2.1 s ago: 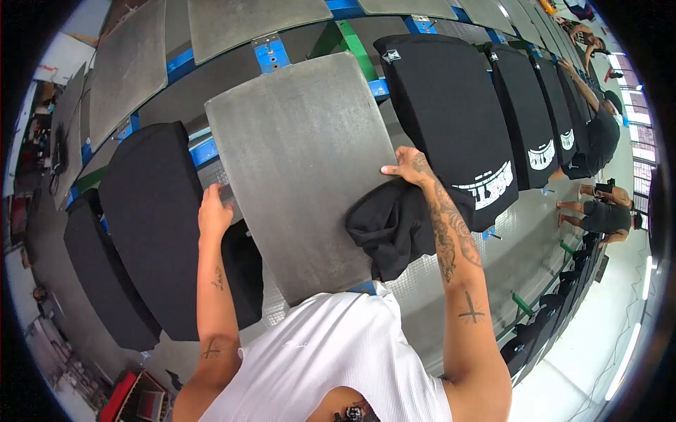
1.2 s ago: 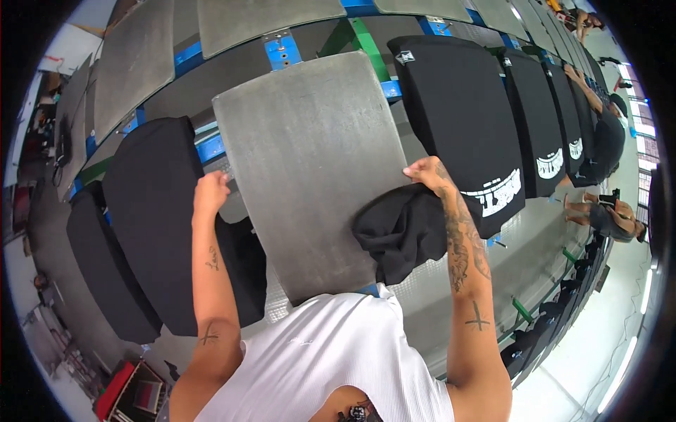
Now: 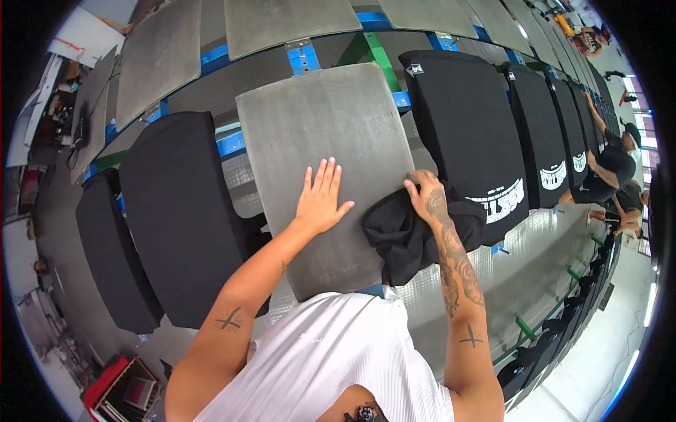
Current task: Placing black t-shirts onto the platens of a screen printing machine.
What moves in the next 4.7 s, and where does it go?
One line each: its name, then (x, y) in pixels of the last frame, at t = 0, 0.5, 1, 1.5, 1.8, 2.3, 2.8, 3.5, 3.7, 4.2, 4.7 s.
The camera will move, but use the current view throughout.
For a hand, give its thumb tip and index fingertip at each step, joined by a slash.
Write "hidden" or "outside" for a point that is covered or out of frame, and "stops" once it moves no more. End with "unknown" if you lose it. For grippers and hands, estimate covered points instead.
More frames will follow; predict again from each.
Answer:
left hand: (352, 202)/(337, 166) (323, 143)/(306, 113) (330, 132)/(315, 100) (328, 176)/(309, 143) (322, 215)/(305, 181) (301, 124)/(283, 97) (317, 150)/(295, 120) (263, 156)/(242, 141) (266, 111)/(247, 95) (326, 131)/(308, 100) (283, 209)/(261, 182)
right hand: (409, 182)/(413, 173) (369, 153)/(387, 130) (311, 193)/(334, 159) (324, 114)/(326, 111) (319, 106)/(322, 106) (327, 105)/(329, 102) (437, 150)/(440, 143) (339, 118)/(353, 98) (284, 137)/(310, 106) (275, 282)/(268, 266) (345, 163)/(371, 137)

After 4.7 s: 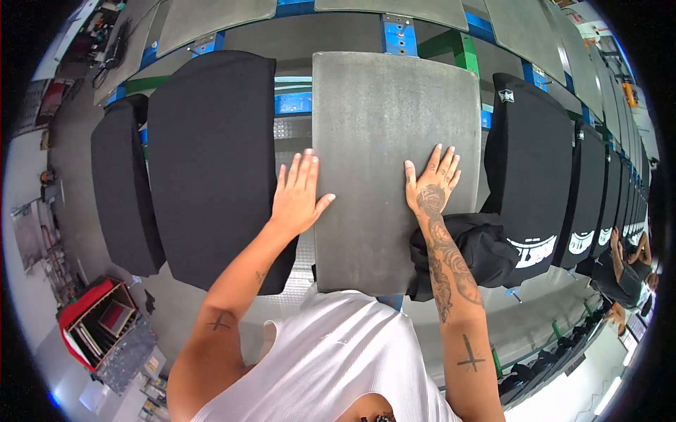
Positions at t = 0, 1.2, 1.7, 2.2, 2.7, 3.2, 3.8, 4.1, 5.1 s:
left hand: (330, 193)/(314, 157) (363, 122)/(341, 88) (384, 138)/(369, 99) (353, 184)/(343, 144) (346, 198)/(337, 162) (317, 182)/(310, 161) (342, 148)/(325, 136) (331, 154)/(327, 144) (330, 150)/(318, 144)

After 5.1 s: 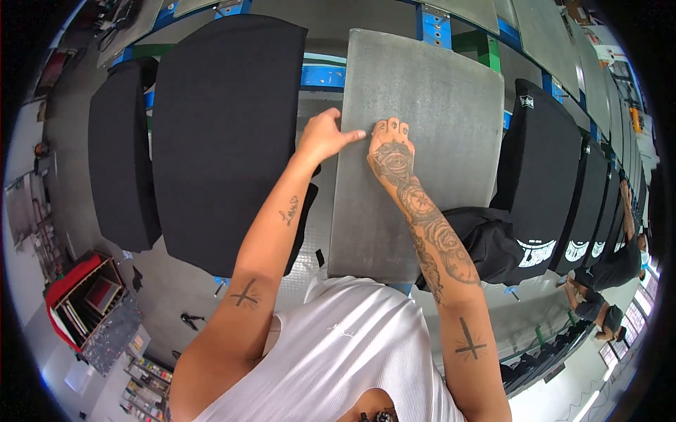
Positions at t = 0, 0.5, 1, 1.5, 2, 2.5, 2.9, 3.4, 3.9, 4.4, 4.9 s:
left hand: (355, 130)/(342, 122) (347, 132)/(340, 134) (336, 130)/(332, 129) (330, 117)/(329, 113) (353, 131)/(331, 142) (332, 131)/(332, 140) (328, 124)/(322, 138) (349, 132)/(335, 143) (329, 125)/(328, 139) (330, 120)/(328, 135) (330, 133)/(327, 126)
right hand: (380, 136)/(382, 132) (386, 168)/(391, 165) (316, 198)/(314, 191) (317, 203)/(314, 194) (329, 207)/(319, 197) (315, 206)/(310, 195) (317, 210)/(318, 205) (314, 212)/(318, 208) (315, 213)/(318, 209) (315, 218)/(321, 217) (315, 210)/(317, 207)

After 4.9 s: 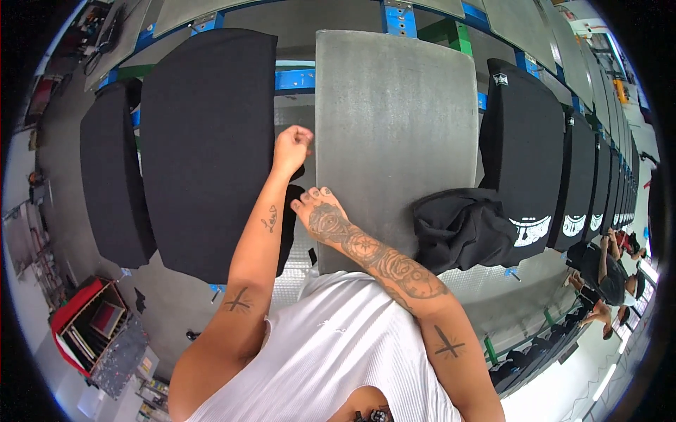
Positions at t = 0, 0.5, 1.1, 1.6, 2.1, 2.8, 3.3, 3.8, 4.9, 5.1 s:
left hand: (309, 134)/(305, 128) (304, 125)/(301, 123) (292, 99)/(294, 113) (298, 94)/(301, 110) (301, 94)/(307, 102) (322, 112)/(317, 112) (330, 106)/(315, 109) (324, 114)/(315, 112) (307, 101)/(300, 96) (333, 101)/(313, 98)
right hand: (300, 209)/(302, 206) (333, 148)/(344, 123) (289, 173)/(306, 134) (326, 119)/(355, 88) (329, 167)/(341, 133) stops

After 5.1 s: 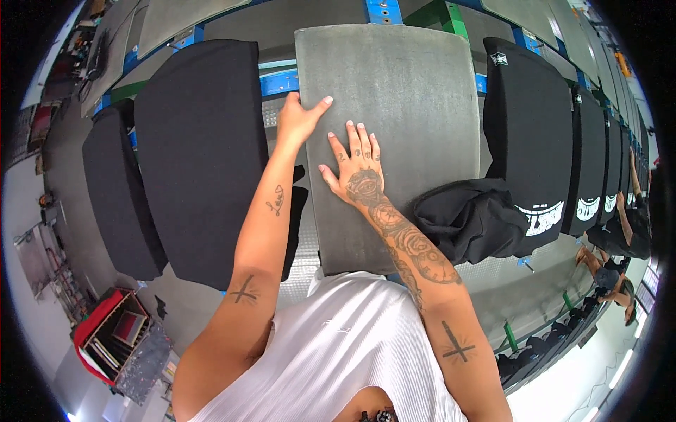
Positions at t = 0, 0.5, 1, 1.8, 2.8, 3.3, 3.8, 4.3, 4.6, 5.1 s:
black t-shirt: (470, 218) (470, 218) (470, 218) (470, 218) (470, 218) (470, 218) (472, 236) (521, 372) (524, 387) (543, 378)
left hand: (323, 99)/(305, 98) (311, 106)/(304, 101) (320, 106)/(316, 104) (291, 110)/(296, 112) (287, 120)/(290, 132) (288, 137)/(283, 126) (433, 200)/(425, 190) (538, 372)/(555, 363) (559, 384)/(559, 376) (585, 373)/(581, 370)

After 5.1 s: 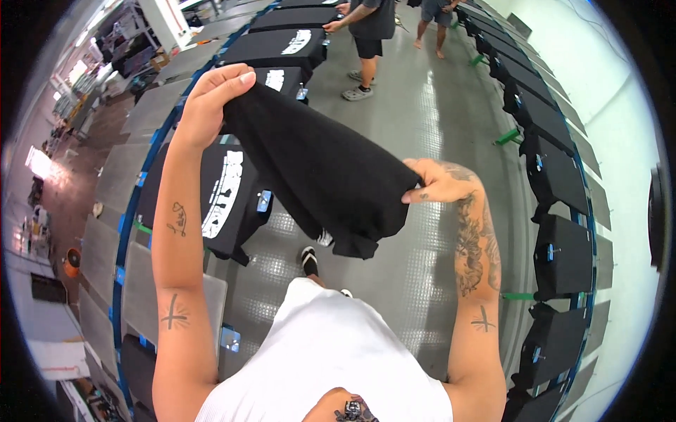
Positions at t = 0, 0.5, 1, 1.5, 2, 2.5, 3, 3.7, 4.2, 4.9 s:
black t-shirt: (322, 169) (327, 173) (321, 148) (367, 132) (370, 171) (320, 225) (213, 394) (205, 347) (175, 304) (169, 304)
left hand: (250, 75)/(242, 97) (324, 170)/(360, 142) (339, 143)/(332, 138) (335, 142)/(329, 135) (105, 261)/(114, 278) outside outside (191, 388)/(191, 389) (120, 329)/(122, 331) (120, 320)/(122, 323)
right hand: (404, 202)/(393, 187) (368, 164)/(364, 153) (352, 161)/(356, 149) (376, 133)/(387, 121) (412, 184)/(396, 185) (402, 94)/(390, 89) (255, 260)/(244, 234) (205, 251)/(209, 248) (127, 226)/(132, 221) (127, 238)/(134, 236)

